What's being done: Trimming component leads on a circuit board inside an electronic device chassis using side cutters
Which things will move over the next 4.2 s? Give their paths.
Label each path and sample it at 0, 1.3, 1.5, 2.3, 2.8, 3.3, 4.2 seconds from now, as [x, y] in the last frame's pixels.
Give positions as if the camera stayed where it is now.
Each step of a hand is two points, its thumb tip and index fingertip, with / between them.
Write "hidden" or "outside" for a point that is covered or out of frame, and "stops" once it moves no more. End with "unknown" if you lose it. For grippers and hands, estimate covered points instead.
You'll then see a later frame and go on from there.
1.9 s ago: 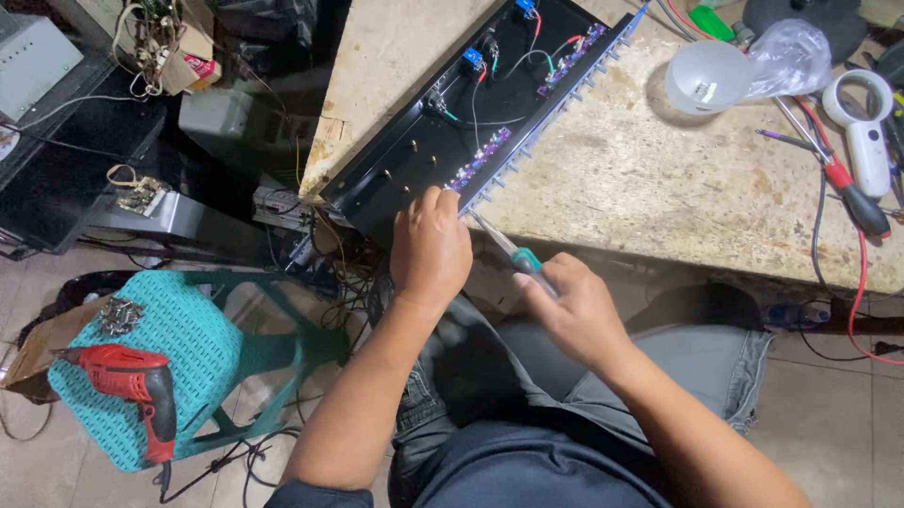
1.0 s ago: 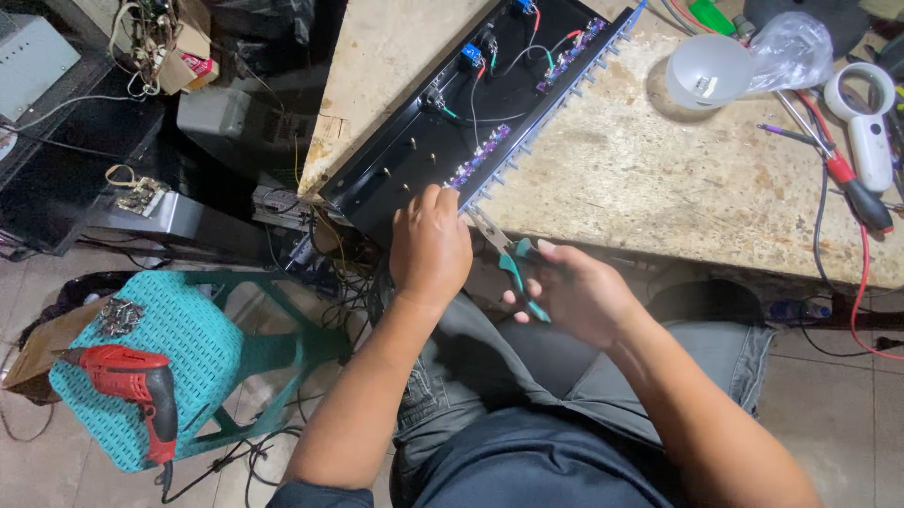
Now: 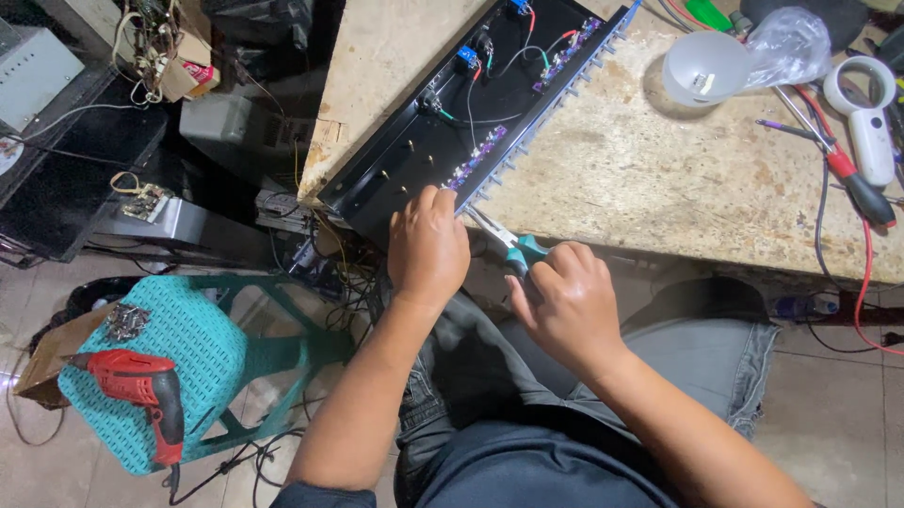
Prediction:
teal-handled long-nose pliers: [518, 248] [541, 247] [539, 242] [639, 193] [645, 176] stops
left hand: [454, 226]/[452, 204] [467, 210]/[465, 185] stops
right hand: [514, 281]/[543, 289] [537, 275]/[562, 290] [530, 272]/[562, 280] [621, 219]/[651, 236] [497, 227]/[497, 193] [492, 228]/[491, 197] [623, 221]/[668, 220]

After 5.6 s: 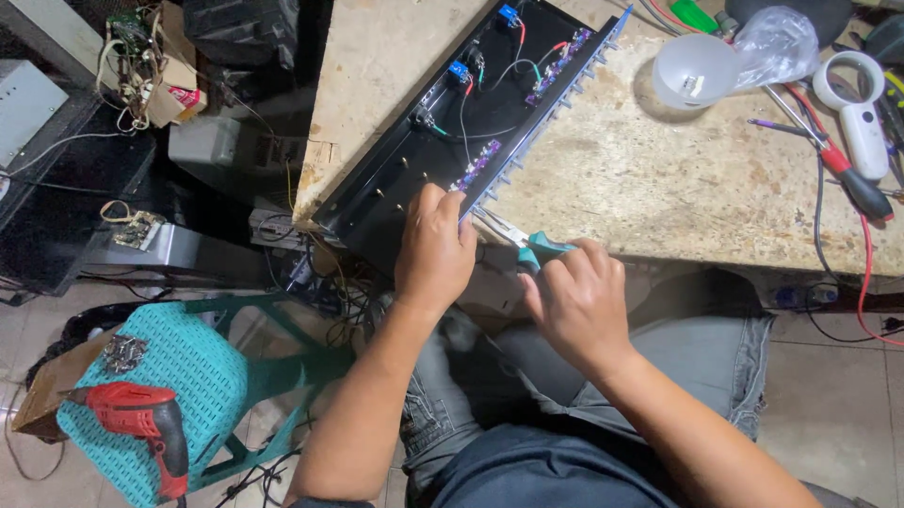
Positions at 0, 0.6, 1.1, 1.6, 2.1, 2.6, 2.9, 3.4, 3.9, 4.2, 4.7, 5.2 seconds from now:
teal-handled long-nose pliers: [530, 247] [534, 255] [535, 247] [531, 247] [532, 253] [537, 252] [532, 250] [600, 240] [628, 190] stops
right hand: [525, 279]/[553, 284] [533, 277]/[559, 292] [531, 275]/[559, 281] [528, 275]/[555, 280] [524, 276]/[551, 284] [531, 281]/[558, 289] [525, 278]/[554, 285] [593, 269]/[622, 283] [506, 249]/[502, 213] [493, 249]/[486, 210] [491, 247]/[485, 211] [534, 245]/[548, 214]

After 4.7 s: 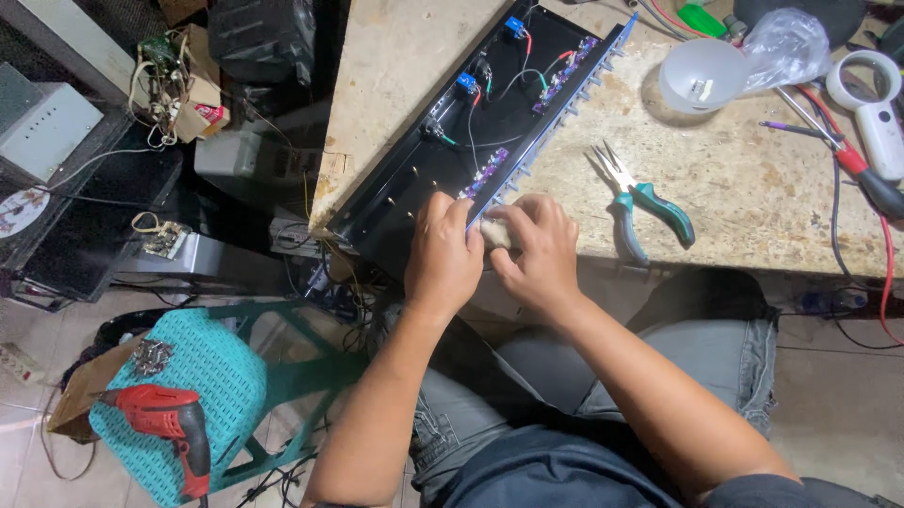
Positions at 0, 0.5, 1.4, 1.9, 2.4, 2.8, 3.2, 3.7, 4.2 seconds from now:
teal-handled long-nose pliers: [633, 195] [633, 195] [554, 268] [542, 256] [540, 259] [544, 264] [545, 255] [541, 254] [535, 265]
right hand: [499, 254]/[492, 218] [540, 251]/[553, 221] [547, 295]/[575, 297] [535, 283]/[562, 289] [531, 285]/[560, 290] [552, 280]/[568, 298] [534, 282]/[563, 292] [535, 281]/[561, 290] [553, 253]/[541, 271]

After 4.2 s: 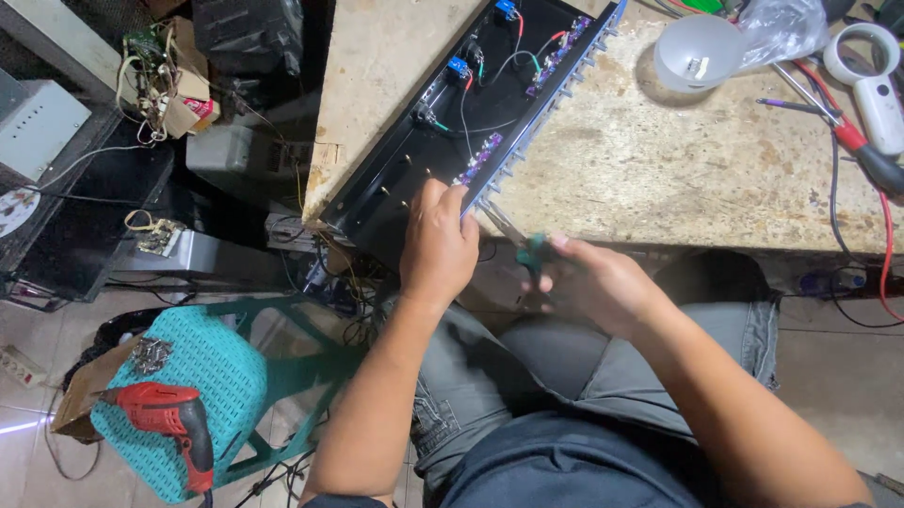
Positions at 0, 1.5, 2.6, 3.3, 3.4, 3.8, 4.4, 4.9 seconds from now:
right hand: [547, 239]/[536, 257] [533, 270]/[561, 275] [531, 270]/[559, 273] [535, 271]/[566, 277] [534, 271]/[564, 276] [534, 271]/[558, 274] [545, 246]/[548, 287] [533, 270]/[559, 276]

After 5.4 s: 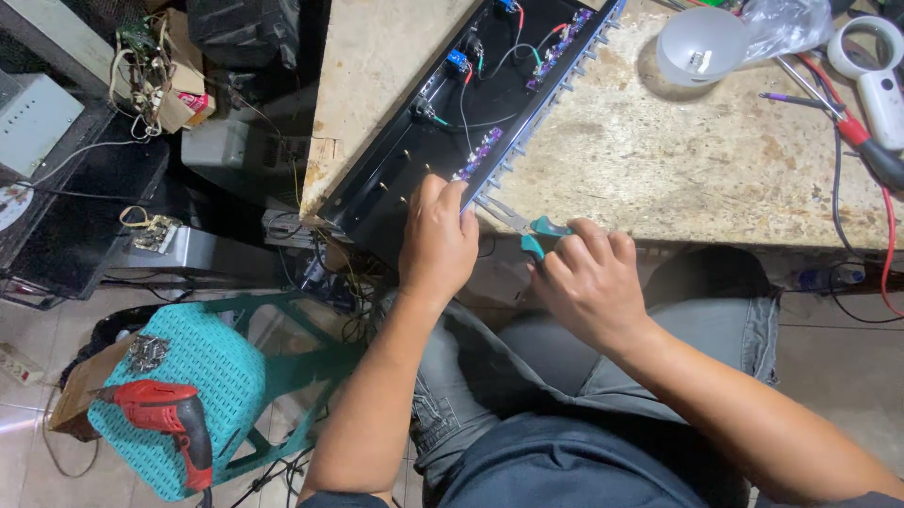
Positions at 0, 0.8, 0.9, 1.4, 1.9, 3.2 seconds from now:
teal-handled long-nose pliers: [535, 233] [534, 236] [534, 236] [528, 243] [537, 240] [547, 249]
right hand: [535, 261]/[554, 268] [531, 263]/[554, 270] [531, 264]/[554, 270] [547, 219]/[552, 265] [533, 271]/[560, 278] [557, 265]/[555, 282]

